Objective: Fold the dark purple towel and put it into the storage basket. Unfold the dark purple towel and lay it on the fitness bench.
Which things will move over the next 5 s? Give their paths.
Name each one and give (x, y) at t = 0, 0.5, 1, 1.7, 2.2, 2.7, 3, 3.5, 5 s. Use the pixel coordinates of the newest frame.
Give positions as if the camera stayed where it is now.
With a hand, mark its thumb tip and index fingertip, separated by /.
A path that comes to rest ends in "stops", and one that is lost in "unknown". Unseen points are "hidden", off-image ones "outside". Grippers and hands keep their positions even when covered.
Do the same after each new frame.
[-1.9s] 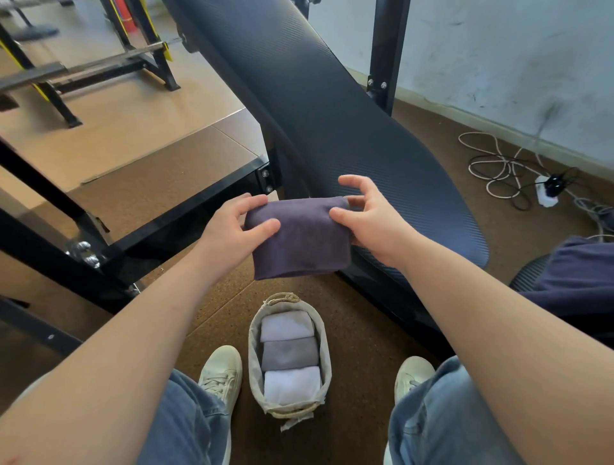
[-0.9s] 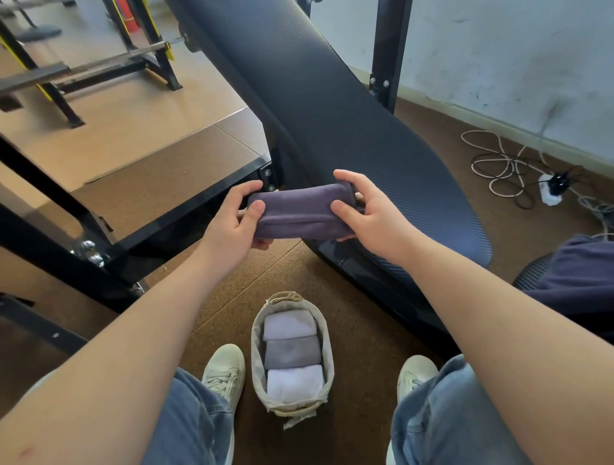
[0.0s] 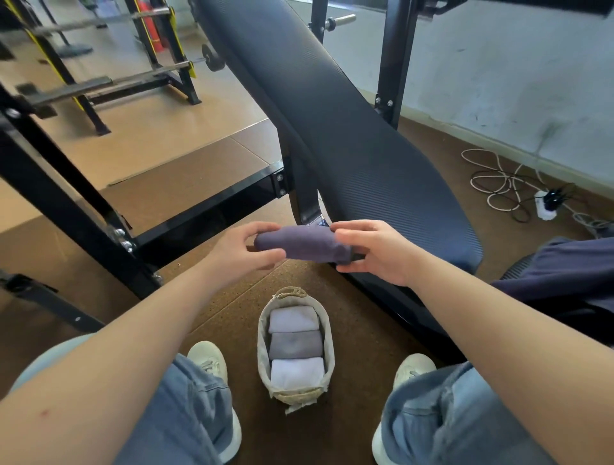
dark purple towel: (305, 244) (296, 293) (296, 339) (295, 344) (296, 348) (301, 349) stops
dark purple towel: (569, 272) (569, 272) (569, 272) (569, 272) (569, 272) (569, 272) (569, 272) (569, 272) (592, 260)
left hand: (285, 250)/(279, 224) (279, 306)/(281, 287) (283, 347)/(286, 334) (280, 368)/(292, 345) (291, 369)/(291, 343) (292, 350)/(293, 327) (308, 319)/(310, 291) (399, 263)/(406, 233) outside
right hand: (332, 241)/(327, 227) (316, 301)/(309, 278) (310, 344)/(303, 327) (305, 362)/(298, 337) (304, 371)/(302, 339) (311, 345)/(307, 315) (326, 315)/(324, 280) (417, 255)/(420, 215) outside

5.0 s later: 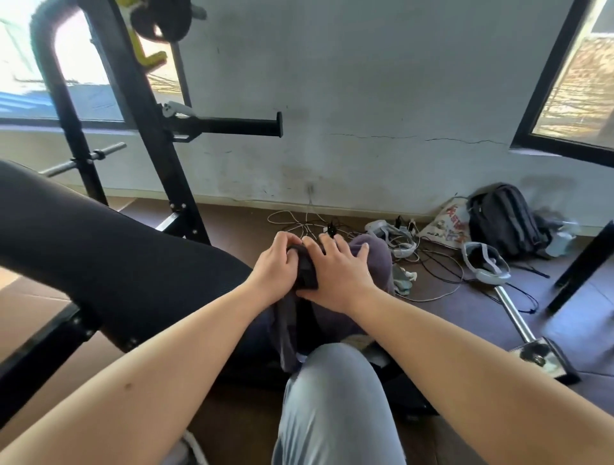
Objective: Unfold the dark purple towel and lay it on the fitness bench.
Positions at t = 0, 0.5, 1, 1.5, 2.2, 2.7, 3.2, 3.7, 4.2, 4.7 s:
dark purple towel: (305, 288) (216, 284) (123, 331) (88, 366) (112, 337) (77, 351) (114, 329) (158, 310) (165, 306) (153, 296)
left hand: (291, 247)/(298, 241) (156, 264)/(172, 244) (22, 306)/(15, 308) outside outside outside outside (31, 225)/(37, 225) (83, 218)/(79, 199) (108, 219)/(80, 199)
right hand: (298, 290)/(306, 236) (248, 251)/(240, 233) (124, 295)/(119, 286) (173, 295)/(166, 303) (192, 277)/(172, 282) (189, 274)/(177, 280) (198, 274)/(192, 280) (215, 263)/(212, 265) (221, 255)/(226, 247) (183, 253)/(199, 240)

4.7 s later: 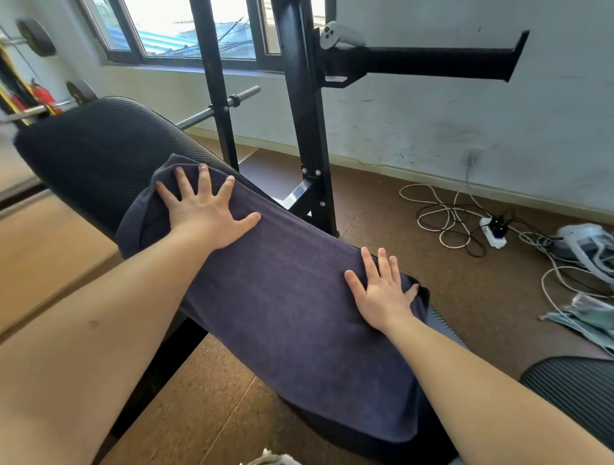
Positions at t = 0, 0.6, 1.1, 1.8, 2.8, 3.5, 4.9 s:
dark purple towel: (288, 297) (281, 289) (268, 307) (250, 287) (245, 273) (244, 265) (254, 282)
left hand: (260, 210)/(228, 173) (235, 194)/(231, 175) (191, 214)/(190, 190) (142, 209)/(151, 187) (173, 212)/(164, 178) (178, 193)/(165, 177) (235, 256)/(217, 217)
right hand: (346, 270)/(364, 247) (348, 257)/(362, 235) (241, 230)/(245, 208) (192, 168)/(183, 168) (181, 161)/(188, 139) (200, 134)/(178, 132) (270, 230)/(282, 196)

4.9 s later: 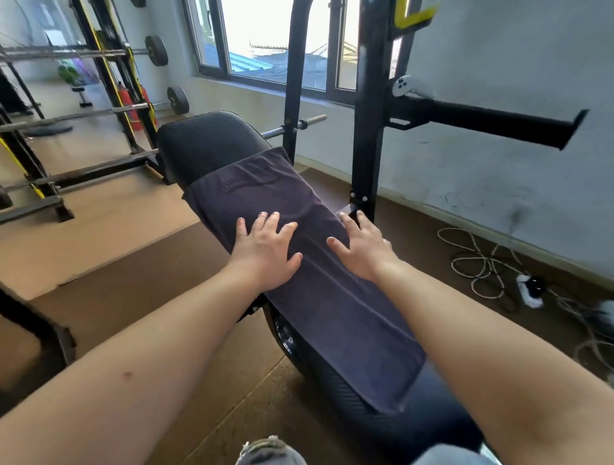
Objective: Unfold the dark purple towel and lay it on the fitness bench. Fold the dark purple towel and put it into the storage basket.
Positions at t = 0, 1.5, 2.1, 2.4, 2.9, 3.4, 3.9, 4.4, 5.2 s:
dark purple towel: (309, 276) (312, 256) (308, 245) (293, 233) (271, 222) (264, 227) (269, 223) (279, 212) (322, 235)
left hand: (301, 250)/(292, 217) (400, 348)/(406, 342) (286, 226)/(292, 220) (233, 196)/(233, 192) (182, 185)/(184, 184) (182, 186)/(185, 187) (192, 190)/(194, 192) (214, 206)/(211, 206) (201, 208)/(202, 209)
right hand: (330, 236)/(344, 211) (455, 288)/(448, 274) (385, 189)/(385, 187) (336, 163)/(338, 159) (291, 142)/(286, 137) (280, 144)/(278, 140) (277, 145)/(279, 150) (310, 128)/(308, 125) (414, 101)/(414, 104)

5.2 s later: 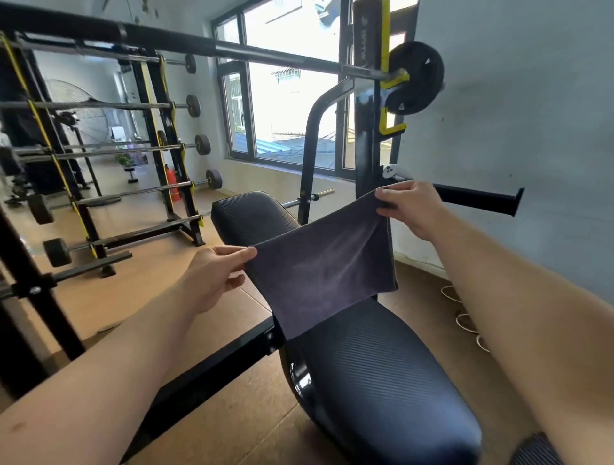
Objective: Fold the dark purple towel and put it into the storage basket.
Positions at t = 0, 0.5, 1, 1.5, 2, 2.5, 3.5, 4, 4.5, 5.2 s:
dark purple towel: (324, 268) (328, 363) (318, 410) (302, 443) outside outside outside outside (295, 448) (306, 452)
left hand: (254, 251)/(253, 252) (234, 291)/(232, 286) (218, 329)/(216, 313) (218, 374)/(222, 389) (252, 415)/(249, 413) (279, 426)/(281, 418) (260, 413)/(271, 406) (268, 441)/(271, 430) (257, 404)/(275, 405) (282, 422)/(284, 417)
right hand: (374, 193)/(375, 194) (414, 268)/(414, 264) (416, 323)/(415, 319) (378, 371)/(380, 377) (331, 409)/(331, 415) (289, 422)/(286, 416) (293, 429)/(289, 416) (304, 426)/(293, 422) (327, 415)/(320, 408) (337, 399)/(338, 393)

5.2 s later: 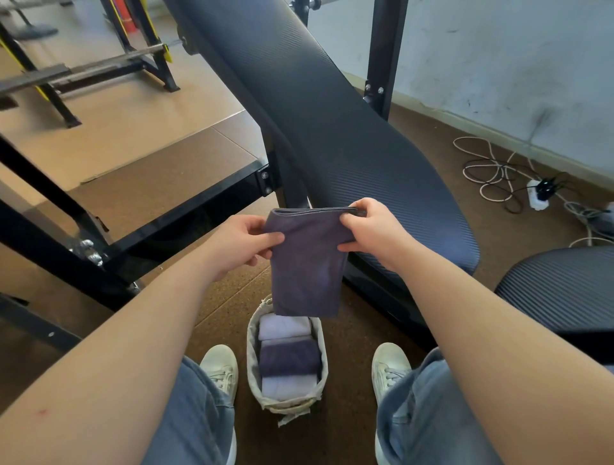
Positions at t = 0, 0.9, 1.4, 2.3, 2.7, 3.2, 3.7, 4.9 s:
dark purple towel: (307, 261) (296, 239) (306, 262) (302, 253) (303, 257) (305, 243) (308, 242) (310, 241)
left hand: (280, 235)/(283, 231) (271, 227)/(275, 197) (276, 242)/(277, 210) (272, 209)/(266, 200) (272, 215)/(256, 192) (286, 248)/(287, 201) (283, 234)/(276, 205) (277, 212)/(288, 210)
right hand: (342, 215)/(343, 210) (334, 233)/(327, 206) (337, 237)/(328, 208) (332, 213)/(341, 203) (332, 219)/(333, 208) (329, 243)/(321, 213) (336, 229)/(334, 203) (333, 211)/(327, 204)

